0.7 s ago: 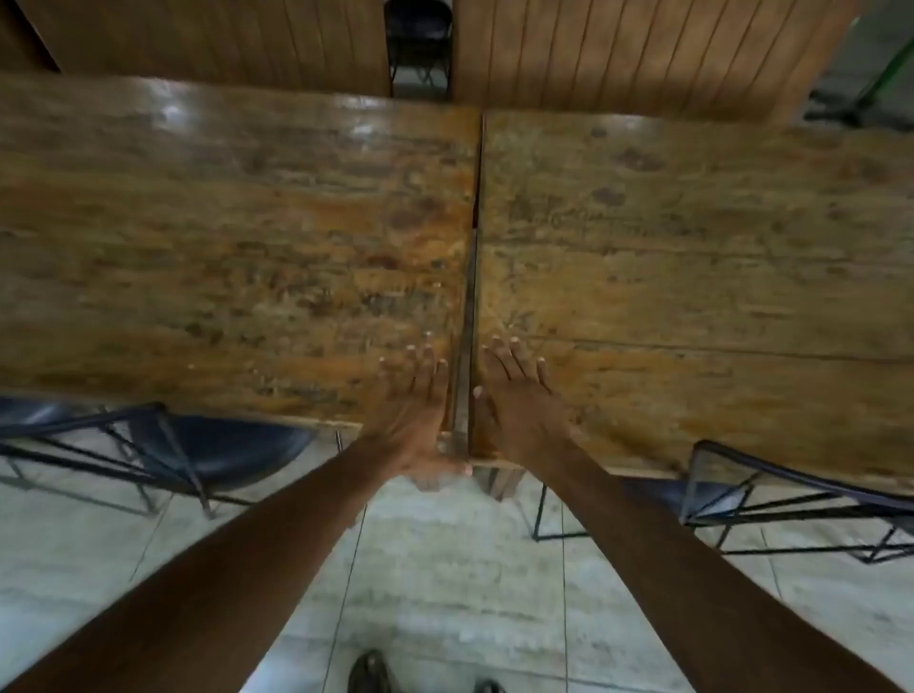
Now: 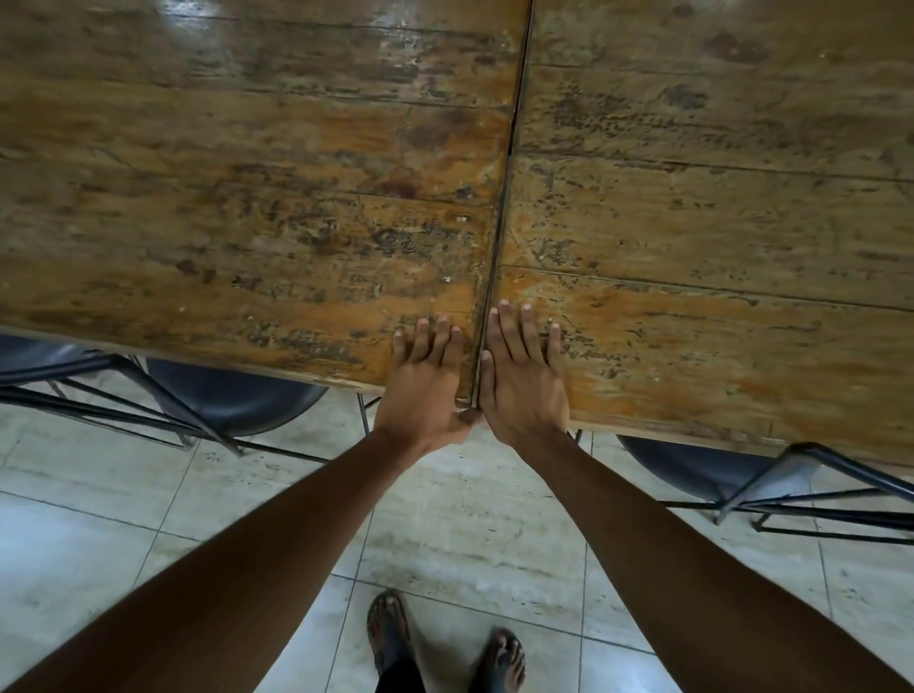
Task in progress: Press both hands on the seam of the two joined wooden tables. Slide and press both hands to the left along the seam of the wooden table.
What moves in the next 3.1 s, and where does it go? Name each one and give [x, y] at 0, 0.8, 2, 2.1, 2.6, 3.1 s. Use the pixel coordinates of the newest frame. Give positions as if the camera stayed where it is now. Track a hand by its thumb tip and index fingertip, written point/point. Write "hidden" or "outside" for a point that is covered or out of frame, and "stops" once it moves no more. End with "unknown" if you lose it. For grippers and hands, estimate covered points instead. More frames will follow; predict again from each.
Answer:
left hand: [486, 407]/[454, 330] [451, 414]/[449, 325] outside outside outside outside
right hand: [491, 352]/[502, 309] [463, 350]/[483, 304] outside outside outside outside

